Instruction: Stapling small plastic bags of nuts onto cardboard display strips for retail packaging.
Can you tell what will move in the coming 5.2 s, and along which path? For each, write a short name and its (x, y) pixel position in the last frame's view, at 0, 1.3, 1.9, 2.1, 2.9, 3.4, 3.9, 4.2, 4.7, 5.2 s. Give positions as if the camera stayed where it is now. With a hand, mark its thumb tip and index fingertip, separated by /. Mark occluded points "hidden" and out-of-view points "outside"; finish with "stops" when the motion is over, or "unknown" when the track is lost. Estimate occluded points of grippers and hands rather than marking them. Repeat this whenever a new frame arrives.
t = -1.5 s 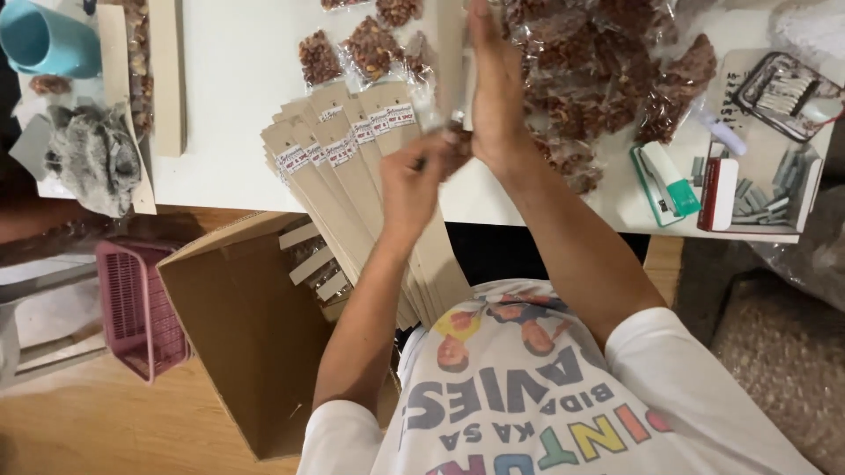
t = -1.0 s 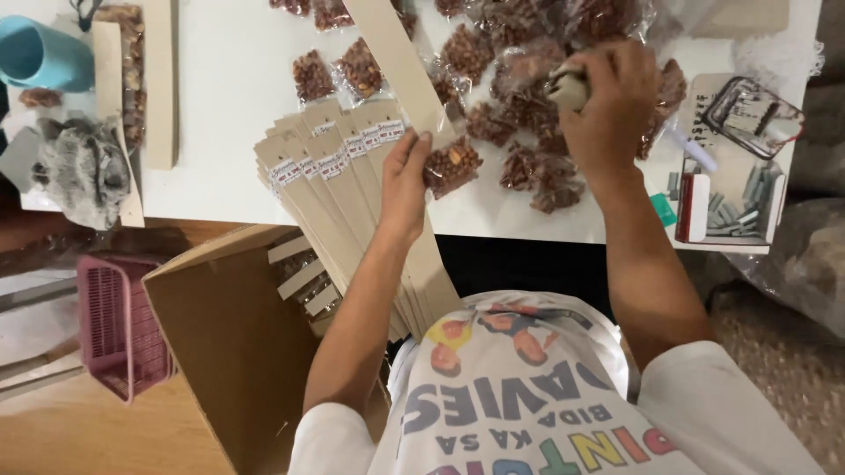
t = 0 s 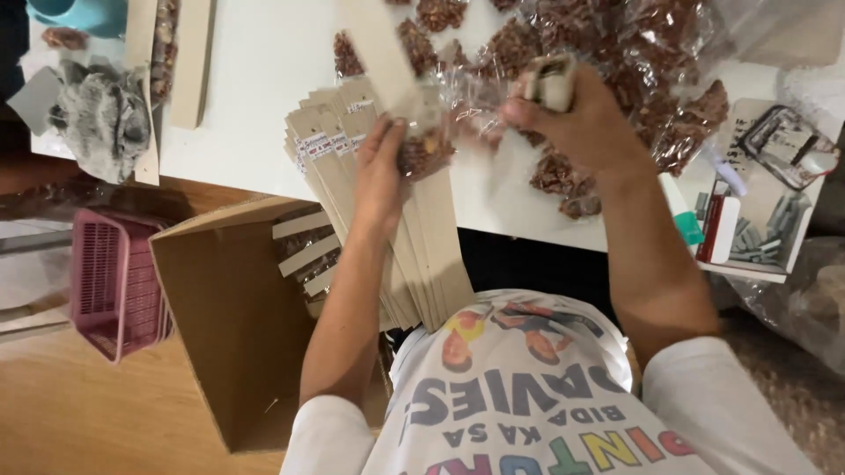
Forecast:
beige stapler: (552, 83) (541, 18) (482, 48) (460, 86) (474, 59) (485, 90) (462, 72) (457, 65) (481, 75) (482, 68)
cardboard display strip: (378, 50) (373, 53) (413, 68) (438, 66) (404, 45) (432, 60) (443, 63) (384, 65) (432, 65) (465, 57)
small bag of nuts: (425, 153) (433, 177) (450, 169) (455, 175) (471, 194) (476, 194) (472, 191) (470, 199) (476, 200) (484, 195)
small bag of nuts: (475, 116) (429, 150) (447, 146) (452, 154) (467, 179) (474, 180) (468, 183) (464, 185) (473, 187) (495, 200)
small bag of nuts: hidden (459, 64) (455, 83) (456, 102) (459, 156) (471, 167) (462, 169) (457, 171) (469, 173) (493, 187)
small bag of nuts: hidden hidden hidden hidden hidden (463, 142) (466, 153) (446, 146) (465, 159) (492, 174)
small bag of nuts: hidden hidden hidden hidden hidden hidden hidden hidden (458, 136) (477, 148)
left hand: (404, 128)/(399, 114) (399, 130)/(393, 120) (424, 120)/(440, 139) (447, 133)/(457, 154) (431, 126)/(423, 123) (419, 114)/(457, 114) (448, 132)/(458, 138) (414, 121)/(409, 123) (414, 103)/(452, 105) (464, 124)/(476, 122)
right hand: (503, 109)/(514, 106) (494, 50)/(504, 32) (454, 54)/(446, 62) (458, 21)/(431, 58) (506, 61)/(497, 48) (465, 108)/(474, 95) (460, 20)/(435, 36) (465, 63)/(456, 36) (459, 92)/(463, 76) (494, 6)/(453, 48)

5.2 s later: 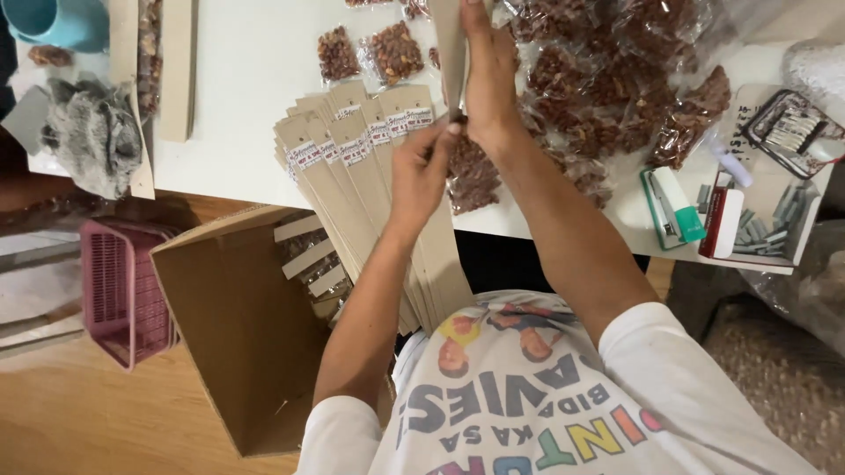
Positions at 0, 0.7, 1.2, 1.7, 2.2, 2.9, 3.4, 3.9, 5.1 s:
beige stapler: (465, 73) (644, 100) (582, 58) (537, 41) (545, 48) (516, 88) (521, 74) outside (507, 74)
cardboard display strip: (449, 59) (538, 71) (506, 45) (466, 42) (483, 51) (478, 46) (500, 65) (428, 73) (404, 85)
row of staples: hidden hidden (782, 213) (829, 182) (524, 122) hidden hidden hidden hidden
small bag of nuts: (475, 201) (521, 240) (529, 236) (519, 232) (511, 222) (492, 217) (509, 214) (493, 233) (477, 233)
small bag of nuts: (487, 204) (523, 226) (526, 221) (513, 218) (505, 212) (492, 203) (490, 211) (488, 217) (473, 220)
small bag of nuts: (485, 191) (524, 214) (522, 207) (509, 205) (503, 199) (493, 189) (488, 196) (484, 203) (468, 206)
small bag of nuts: (483, 177) (526, 201) (518, 192) (503, 189) hidden hidden hidden (480, 188) (462, 192)
small bag of nuts: (466, 152) (530, 188) (516, 172) (498, 166) (504, 169) (494, 161) (505, 166) (469, 159) (457, 178)
left hand: (451, 129)/(464, 125) (519, 147)/(502, 173) (501, 142)/(504, 157) (477, 139)/(484, 146) (488, 138)/(498, 153) (476, 125)/(478, 144) (494, 138)/(506, 132) (443, 131)/(444, 158) (418, 133)/(422, 138)
right hand: (472, 9)/(434, 52) (752, 79)/(670, 90) (763, 241)/(769, 204) (811, 198)/(813, 177) (516, 135)/(520, 137) (504, 75)/(509, 65) (537, 18)/(495, 54) outside (497, 85)/(505, 62)

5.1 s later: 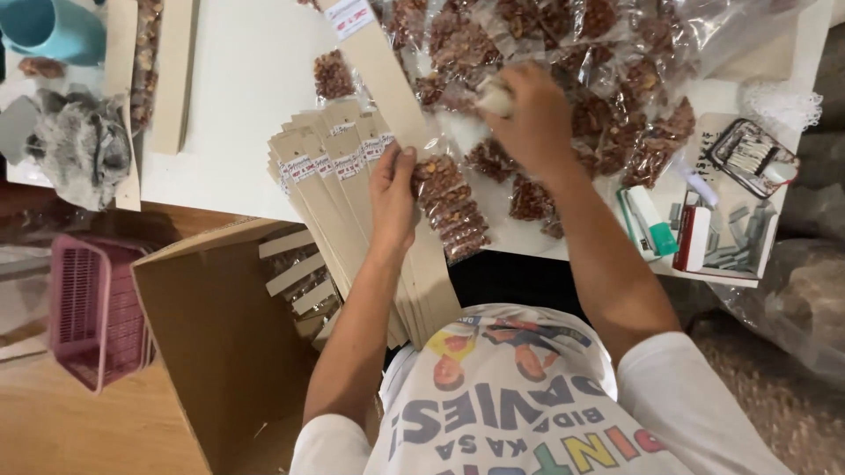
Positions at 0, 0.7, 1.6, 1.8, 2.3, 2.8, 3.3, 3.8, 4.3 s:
beige stapler: (495, 98) (470, 81) (484, 85) (492, 42) (488, 97) (575, 175) (507, 261) (528, 271) (509, 262)
cardboard display strip: (399, 106) (434, 105) (443, 98) (441, 96) (428, 110) (422, 120) stops
small bag of nuts: (467, 247) (470, 243) (481, 248) (483, 247) (492, 260) (491, 255) (488, 259) stops
small bag of nuts: (463, 234) (468, 230) (479, 233) (480, 232) (486, 244) (484, 240) hidden hidden hidden
small bag of nuts: (458, 220) (465, 217) (475, 218) (476, 217) (480, 229) (477, 227) hidden hidden hidden
small bag of nuts: (453, 207) (462, 204) (472, 205) (473, 204) (474, 214) (471, 215) hidden hidden hidden
small bag of nuts: (448, 194) (460, 191) (468, 192) (469, 190) (468, 199) (464, 201) hidden hidden hidden
small bag of nuts: (459, 100) (454, 158) (463, 169) (465, 166) (458, 170) (450, 169) stops
small bag of nuts: hidden hidden (457, 142) (461, 139) (450, 146) (438, 145) stops
left hand: (412, 151)/(415, 155) (431, 144)/(437, 173) (433, 134)/(453, 139) (432, 121)/(437, 155) (424, 130)/(430, 144) (414, 128)/(417, 112) stops
right hand: (485, 108)/(493, 87) (466, 42)/(448, 83) (459, 101)/(466, 85) (465, 47)/(463, 70) (505, 111)/(487, 58) (544, 186)/(543, 182) (516, 254)/(516, 255) (517, 280)/(511, 258) (525, 261)/(505, 251)

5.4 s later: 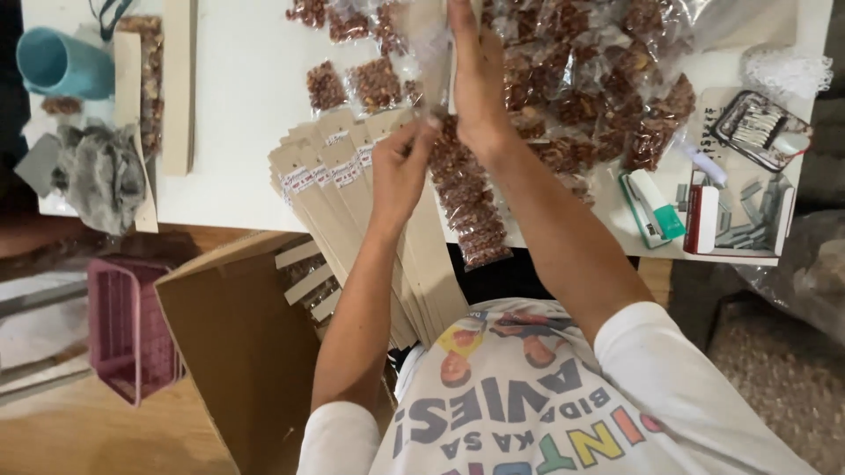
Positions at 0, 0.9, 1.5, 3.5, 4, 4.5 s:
beige stapler: (454, 66) (465, 56) (463, 37) outside (571, 31) (530, 108)
cardboard display strip: (438, 99) (450, 103) (438, 105) (308, 281) stops
left hand: (434, 122)/(420, 164) (398, 87)/(450, 84) (419, 110)/(420, 145) (427, 287)/(380, 258) (449, 295)/(433, 262) (416, 294)/(409, 286)
right hand: (460, 10)/(437, 61) (456, 59)/(463, 56) outside/(444, 6) (536, 6)/outside (546, 24)/(557, 12) (525, 111)/(527, 89)

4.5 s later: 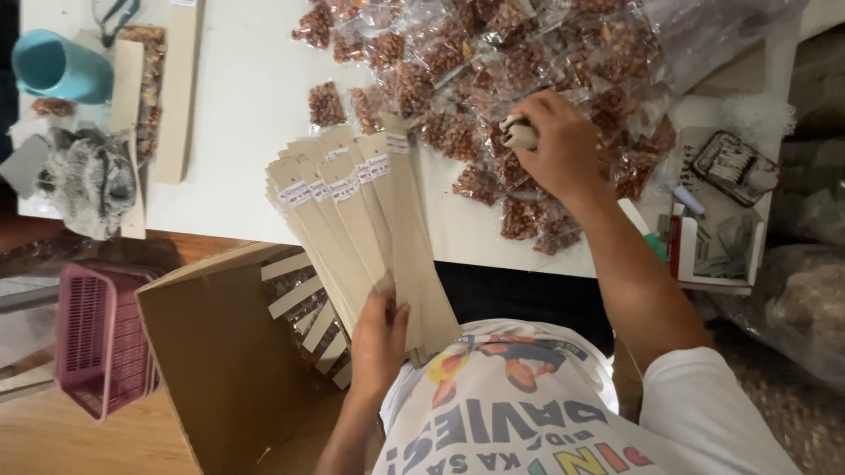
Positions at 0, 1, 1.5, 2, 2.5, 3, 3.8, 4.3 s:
beige stapler: (520, 133) (487, 145) (514, 93) (472, 98) (525, 98) (482, 83) (465, 149) (525, 93)
cardboard display strip: (409, 237) outside outside outside outside outside (381, 14) (366, 11)
small bag of nuts: hidden (447, 187) (459, 163) (445, 153) (425, 156) (453, 163) (435, 177) (434, 182)
left hand: (405, 308)/(398, 299) (426, 135)/(433, 121) (446, 128)/(448, 147) (450, 152)/(425, 116) (397, 134)/(390, 127) (436, 124)/(450, 142) (404, 136)/(415, 136) (411, 135)/(400, 131)
right hand: (516, 135)/(518, 115) (480, 155)/(473, 132) (467, 106)/(483, 95) (481, 22)/(441, 57) (503, 95)/(519, 81) (438, 90)/(460, 87) (466, 118)/(471, 119) (523, 108)/(540, 92)

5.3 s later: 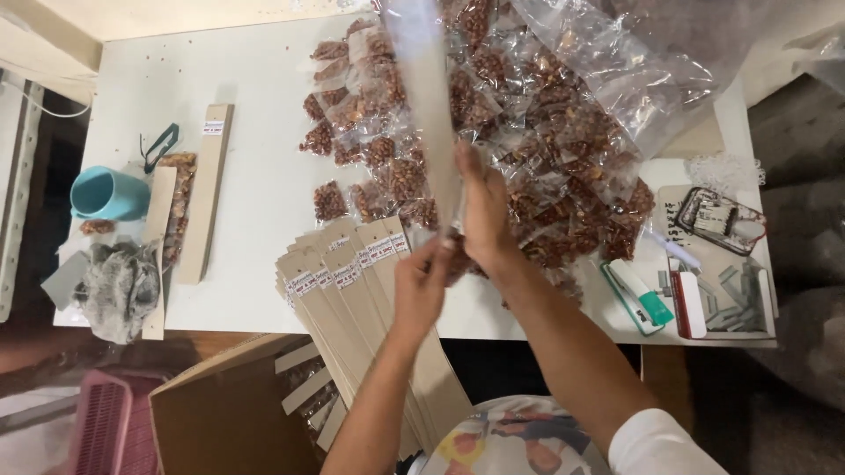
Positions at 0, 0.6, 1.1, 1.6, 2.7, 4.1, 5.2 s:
beige stapler: (461, 198) (501, 214) (475, 182) (514, 183) (500, 254) (501, 171) (483, 212)
cardboard display strip: (432, 125) (421, 153) (425, 138) (398, 181) (396, 179) (393, 193) (377, 207)
small bag of nuts: hidden (467, 293) (464, 288) (455, 304) (459, 318) (469, 323) (472, 326)
small bag of nuts: hidden (504, 242) (460, 257) (442, 264) (446, 285) (453, 288) (453, 298)
left hand: (457, 242)/(470, 258) (437, 238)/(433, 235) (437, 240)/(456, 252) (417, 232)/(409, 234) (420, 246)/(408, 238) (404, 234)/(398, 233) (407, 235)/(389, 234)
right hand: (457, 143)/(436, 177) (493, 217)/(498, 218) (450, 160)/(445, 171) (490, 195)/(511, 182) (487, 256)/(502, 241) (512, 173)/(515, 156) (468, 229)/(492, 198)

